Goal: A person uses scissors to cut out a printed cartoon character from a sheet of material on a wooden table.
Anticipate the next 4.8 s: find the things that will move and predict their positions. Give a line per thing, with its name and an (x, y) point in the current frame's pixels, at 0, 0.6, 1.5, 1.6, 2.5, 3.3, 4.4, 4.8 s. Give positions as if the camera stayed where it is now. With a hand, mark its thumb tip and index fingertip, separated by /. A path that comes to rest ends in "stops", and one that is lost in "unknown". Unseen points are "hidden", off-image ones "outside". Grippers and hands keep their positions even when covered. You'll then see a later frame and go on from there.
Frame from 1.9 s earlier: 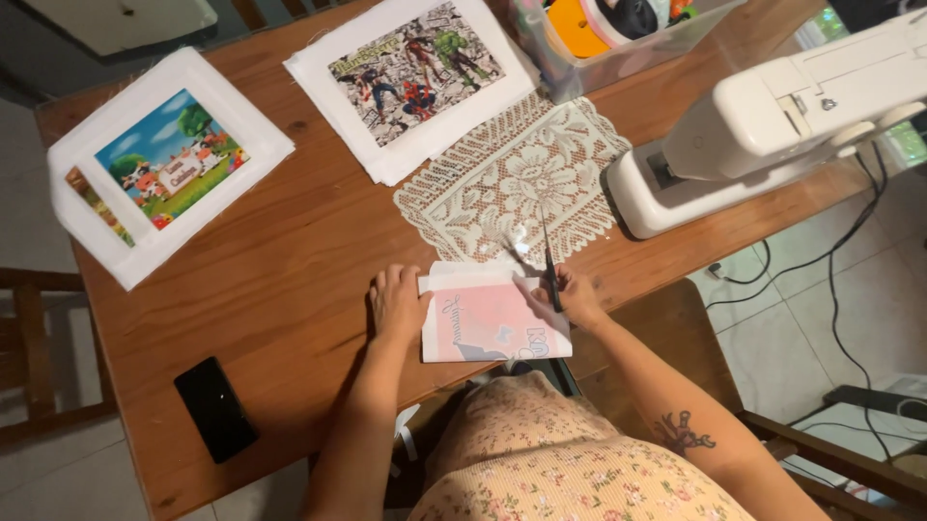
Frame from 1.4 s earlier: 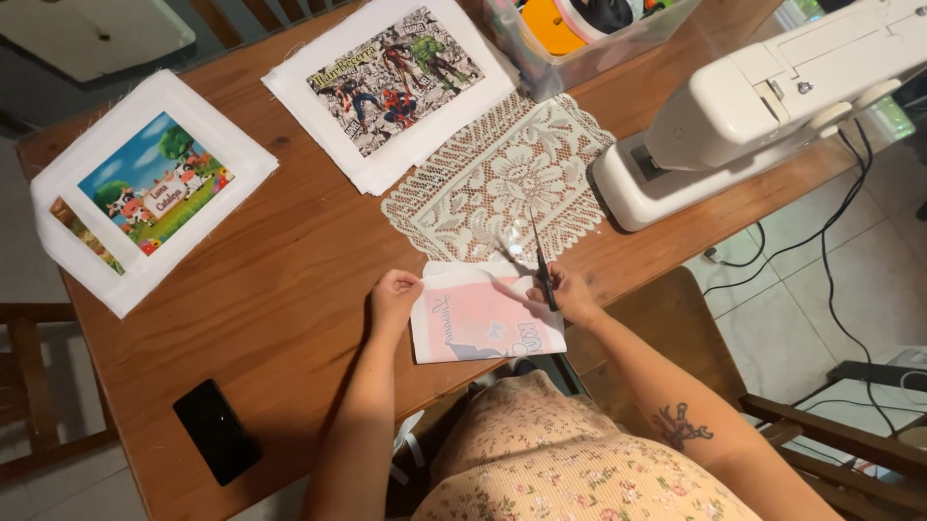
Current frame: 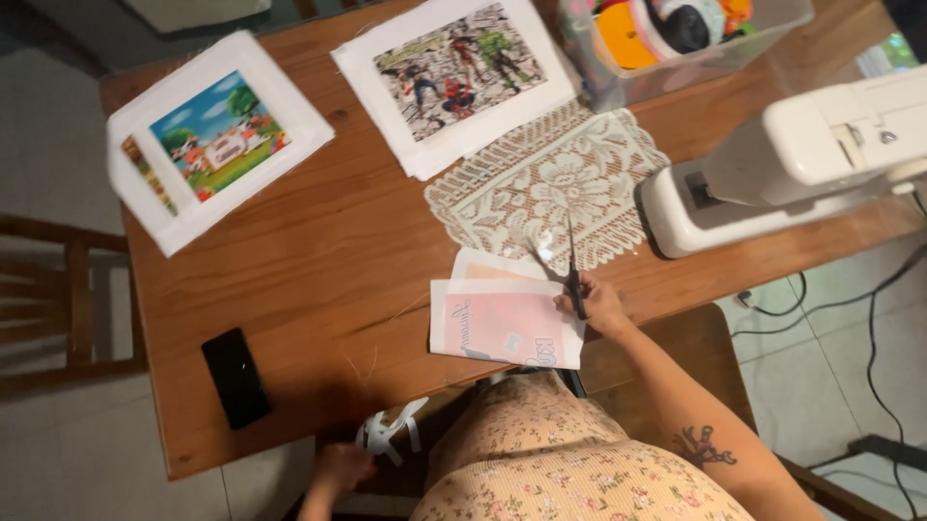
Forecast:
black-handled scissors: (574, 274) (576, 271) (577, 275) (579, 277) (604, 314) (533, 344) (524, 354) (527, 357)
pink printed fabric sheet: (507, 316) (505, 315) (511, 315) (513, 314) (500, 318) (478, 373) (468, 389) (467, 392)
left hand: (378, 464)/(375, 462) (431, 340)/(401, 310) (444, 312)/(423, 301) (457, 301)/(424, 279) (451, 310)/(449, 306) (484, 332)/(495, 328) (472, 352)/(477, 353) (471, 358)/(475, 355)
right hand: (555, 300)/(564, 290) (557, 300)/(568, 292) (554, 305)/(568, 295) (548, 314)/(564, 304) (568, 335)/(583, 324) (523, 394)/(539, 369) (526, 395)/(557, 374) (534, 396)/(568, 377)

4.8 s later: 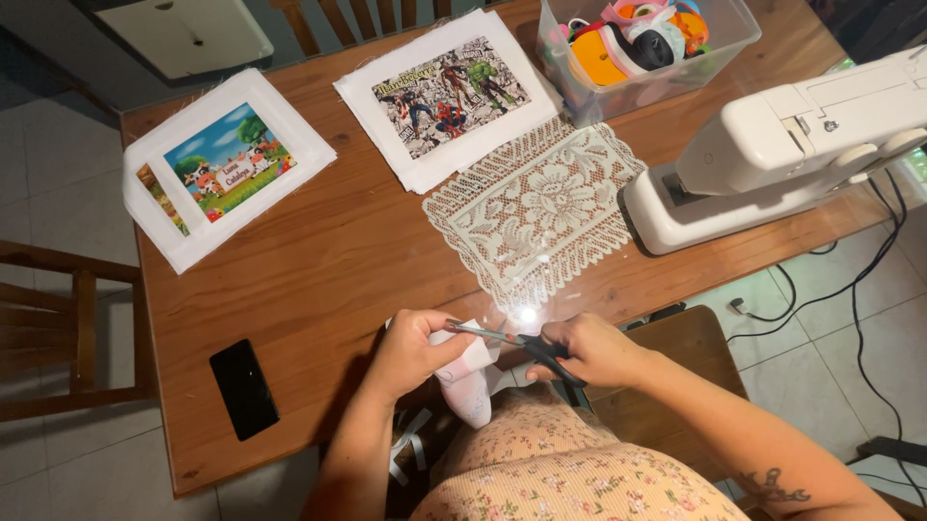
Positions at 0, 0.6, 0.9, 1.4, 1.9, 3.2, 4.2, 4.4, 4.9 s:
black-handled scissors: (521, 342) (521, 341) (522, 339) (522, 339) (547, 328) (622, 299) (527, 331) (528, 332) (535, 335)
pink printed fabric sheet: (465, 372) (468, 373) (469, 374) (472, 374) (477, 370) (490, 299) (482, 374) (481, 375) (475, 379)
left hand: (468, 340)/(471, 337) (476, 346)/(475, 343) (477, 348)/(473, 345) (484, 351)/(477, 349) (491, 341)/(490, 338) (414, 289)/(410, 283) (507, 336)/(509, 339) (498, 342)/(501, 342) (487, 350)/(490, 348)
right hand: (529, 377)/(561, 359) (533, 379)/(560, 356) (537, 373)/(569, 350) (535, 368)/(569, 347) (525, 360)/(546, 345) (596, 304)/(608, 292) (537, 376)/(560, 343) (540, 373)/(569, 344) (547, 370)/(584, 347)

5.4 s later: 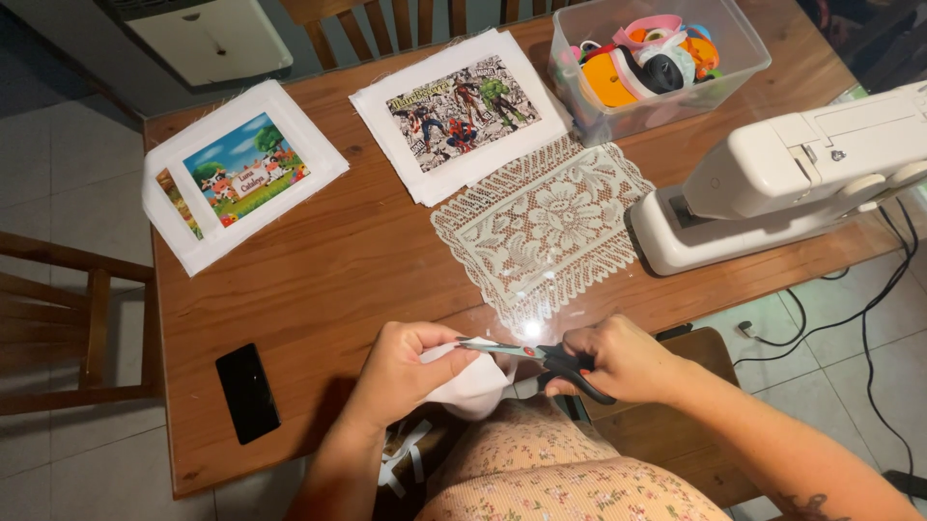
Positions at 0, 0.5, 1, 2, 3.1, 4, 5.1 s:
black-handled scissors: (536, 355) (532, 357) (529, 361) (517, 321) (518, 359) (519, 361) (519, 368)
pink printed fabric sheet: (466, 382) (465, 391) (473, 401) (477, 384) (469, 405) (465, 403) (469, 412)
left hand: (473, 357)/(476, 350) (484, 368)/(474, 375) (493, 376)/(475, 384) (502, 389)/(483, 341) (467, 364)/(478, 357) (470, 367)/(478, 364) (466, 384)/(463, 384)
right hand: (548, 390)/(585, 371) (549, 397)/(590, 373) (553, 386)/(587, 365) (509, 369)/(516, 366) (526, 415)/(559, 372) (533, 406)/(568, 377) (540, 413)/(583, 372)

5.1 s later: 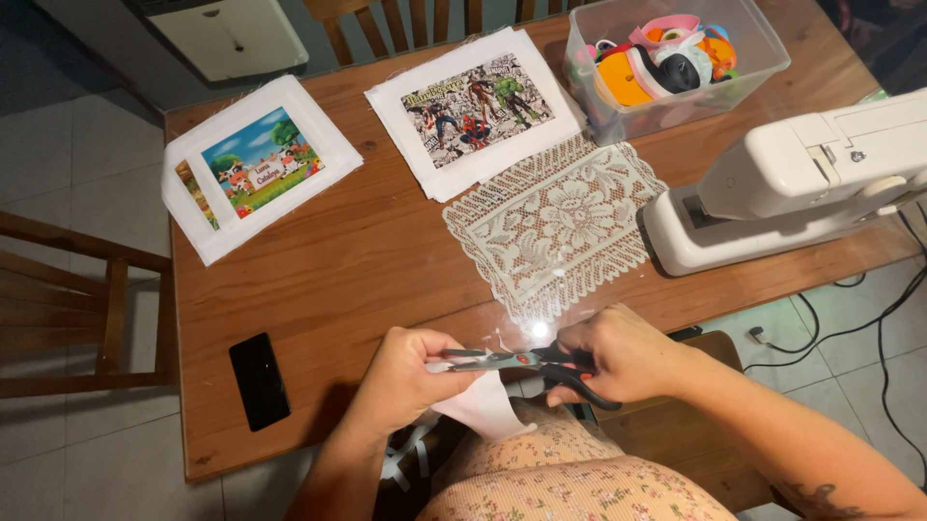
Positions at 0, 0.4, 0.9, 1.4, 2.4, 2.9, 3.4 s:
left hand: (476, 374)/(472, 375) (488, 379)/(480, 382) (490, 382)/(477, 391) (491, 386)/(481, 383) (466, 373)/(477, 370) stops
right hand: (548, 406)/(593, 367) (550, 409)/(591, 371) (551, 405)/(586, 379) (545, 406)/(577, 382) (534, 421)/(572, 378) (531, 416)/(572, 378) (544, 407)/(584, 380)

